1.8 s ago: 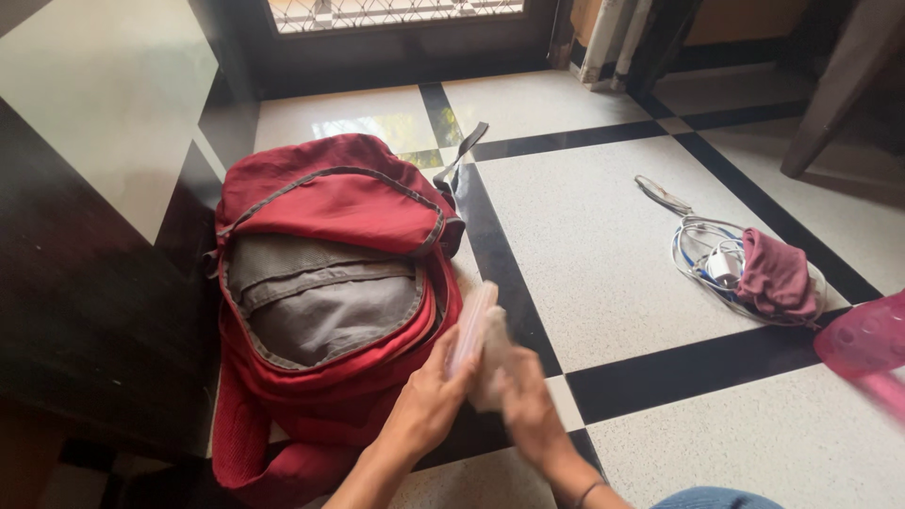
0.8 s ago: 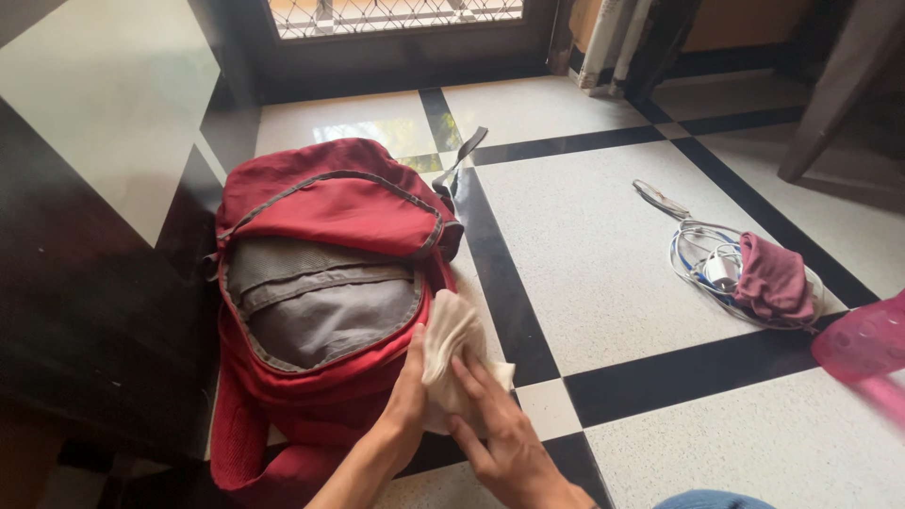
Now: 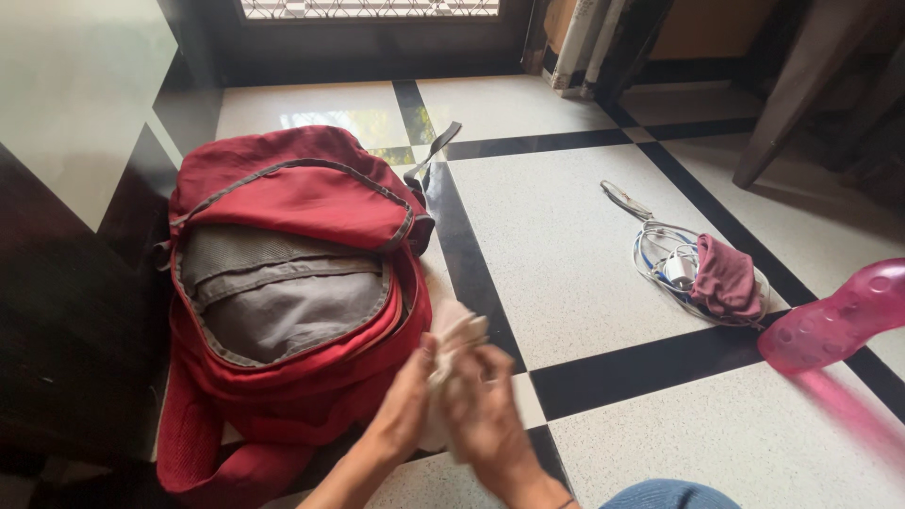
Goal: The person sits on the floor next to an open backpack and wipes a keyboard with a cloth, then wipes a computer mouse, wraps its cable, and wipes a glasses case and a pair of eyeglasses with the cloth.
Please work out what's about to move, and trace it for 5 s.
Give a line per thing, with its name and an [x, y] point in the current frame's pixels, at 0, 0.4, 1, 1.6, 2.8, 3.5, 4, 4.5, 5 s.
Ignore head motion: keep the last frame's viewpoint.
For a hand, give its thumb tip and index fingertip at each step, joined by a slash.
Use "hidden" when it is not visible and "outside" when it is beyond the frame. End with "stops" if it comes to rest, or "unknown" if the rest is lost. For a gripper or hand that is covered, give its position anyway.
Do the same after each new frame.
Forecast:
translucent plastic glasses case: [444, 361] [424, 349] [411, 357] [399, 365] [465, 417] [436, 407] [460, 405] [458, 371] [465, 373]
cream cloth: [455, 361] [416, 406] [416, 374] [397, 425] [491, 380] [453, 369] [503, 330] [552, 361] [552, 361]
left hand: [415, 333]/[456, 356] [385, 322]/[439, 362] [380, 330]/[437, 339] [379, 337]/[420, 352] [443, 368]/[471, 380] [422, 350]/[451, 368] [451, 351]/[477, 396] [445, 340]/[440, 343] [461, 354]/[456, 343]
right hand: [440, 400]/[433, 360] [421, 433]/[415, 395] [424, 432]/[426, 374] [403, 457]/[411, 386] [500, 360]/[486, 367] [458, 352]/[471, 342] [508, 328]/[515, 323] [460, 383]/[469, 341] [466, 373]/[463, 346]

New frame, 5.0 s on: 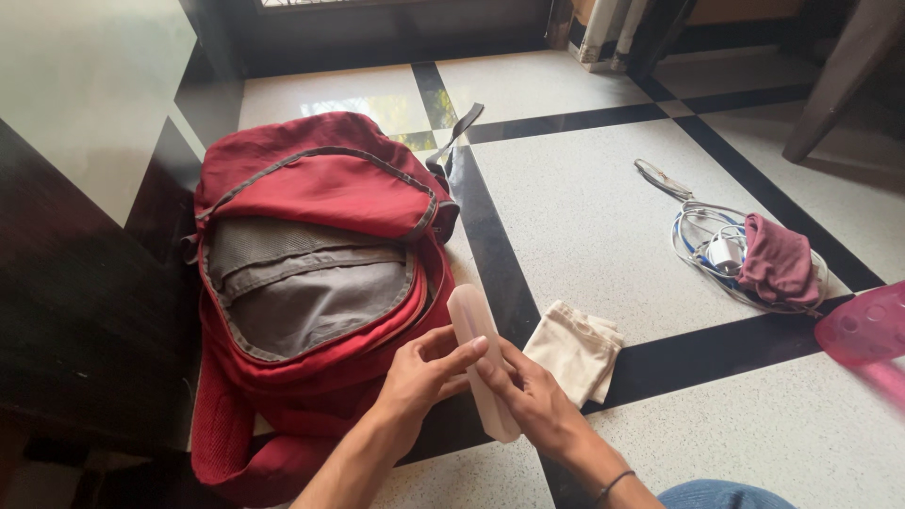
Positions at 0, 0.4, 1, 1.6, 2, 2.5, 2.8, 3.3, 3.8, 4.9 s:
translucent plastic glasses case: [484, 363] [483, 370] [481, 380] [486, 386] [478, 368] [460, 372] [471, 381] [478, 398] [480, 377] [461, 388]
left hand: [479, 344]/[475, 333] [480, 353]/[475, 335] [478, 361]/[473, 343] [482, 368]/[475, 342] [463, 352]/[466, 333] [477, 365]/[468, 339] [485, 382]/[485, 347] [475, 418]/[482, 377] [478, 388]/[472, 348] [452, 346]/[450, 346]
right hand: [484, 363]/[483, 335] [484, 370]/[478, 340] [487, 382]/[484, 347] [495, 394]/[486, 349] [469, 388]/[498, 347] [487, 366]/[488, 358] [487, 369]/[496, 351] [477, 385]/[495, 358] [503, 362]/[500, 330] [495, 397]/[479, 364]

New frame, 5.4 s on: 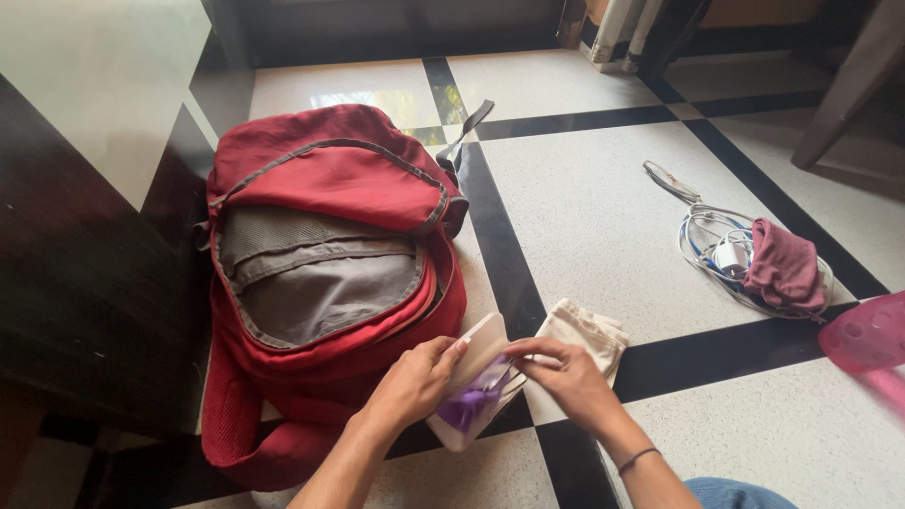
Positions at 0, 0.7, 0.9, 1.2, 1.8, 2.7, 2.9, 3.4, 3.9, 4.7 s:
cream cloth: [580, 351] [580, 351] [580, 351] [580, 351] [580, 351] [580, 351] [580, 351] [600, 337] [595, 343] [493, 360]
thin-framed eyeglasses: [491, 379] [520, 328] [484, 339] [467, 329] [494, 331] [504, 338] [495, 300] [463, 339] [482, 317] [503, 322]
left hand: [460, 346]/[456, 348] [484, 338]/[480, 323] [483, 334]/[466, 298] [461, 321]/[422, 271] [443, 310]/[447, 303] [462, 326]/[461, 319] [451, 312]/[453, 310] [443, 319]/[428, 328] [444, 323]/[420, 332] [473, 337]/[455, 365]
right hand: [519, 366]/[505, 359] [537, 340]/[519, 334] [511, 358]/[489, 350] [504, 368]/[492, 359] [550, 335]/[538, 331] [563, 334]/[567, 306] [564, 359]/[570, 329] [625, 327]/[612, 334] [584, 331]/[596, 326] [488, 377]/[477, 339]

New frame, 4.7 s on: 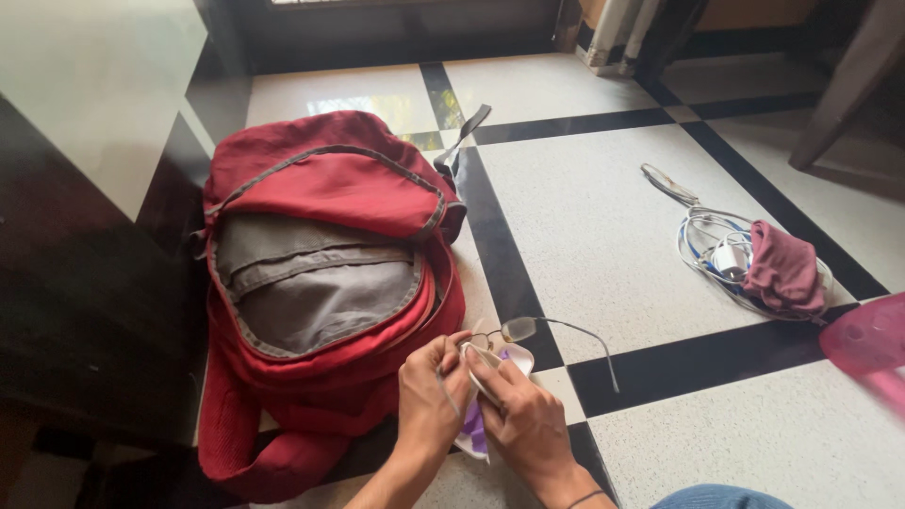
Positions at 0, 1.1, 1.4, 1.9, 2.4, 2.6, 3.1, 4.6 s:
cream cloth: [488, 373] [490, 409] [496, 426] [510, 443] [501, 433] [504, 430] [508, 434] [518, 340]
thin-framed eyeglasses: [499, 332] [471, 316] [504, 336] [531, 351] [518, 340] [529, 335] [531, 340] [506, 327]
left hand: [469, 348]/[452, 377] [445, 342]/[446, 355] [464, 362]/[458, 376] [490, 378]/[499, 364] [474, 356]/[476, 338] [492, 360]/[498, 343] [503, 368]/[509, 348] [496, 359]/[482, 333]
right hand: [486, 388]/[474, 350] [494, 360]/[486, 354] [481, 367]/[490, 357] [498, 359]/[488, 368] [501, 359]/[487, 364] [516, 351]/[496, 356] [524, 355]/[504, 359] [559, 332]/[528, 319]

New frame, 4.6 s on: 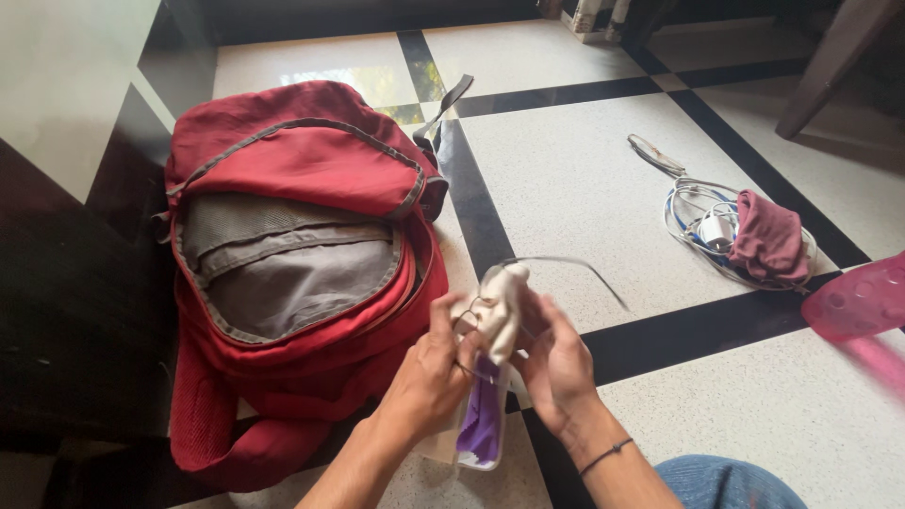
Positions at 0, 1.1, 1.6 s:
thin-framed eyeglasses: [488, 300] [502, 325] [489, 313]
left hand: [477, 333]/[463, 306] [470, 353]/[489, 323] [461, 328]/[476, 315]
right hand: [542, 303]/[511, 291] [513, 310]/[509, 307] [509, 330]/[500, 303]

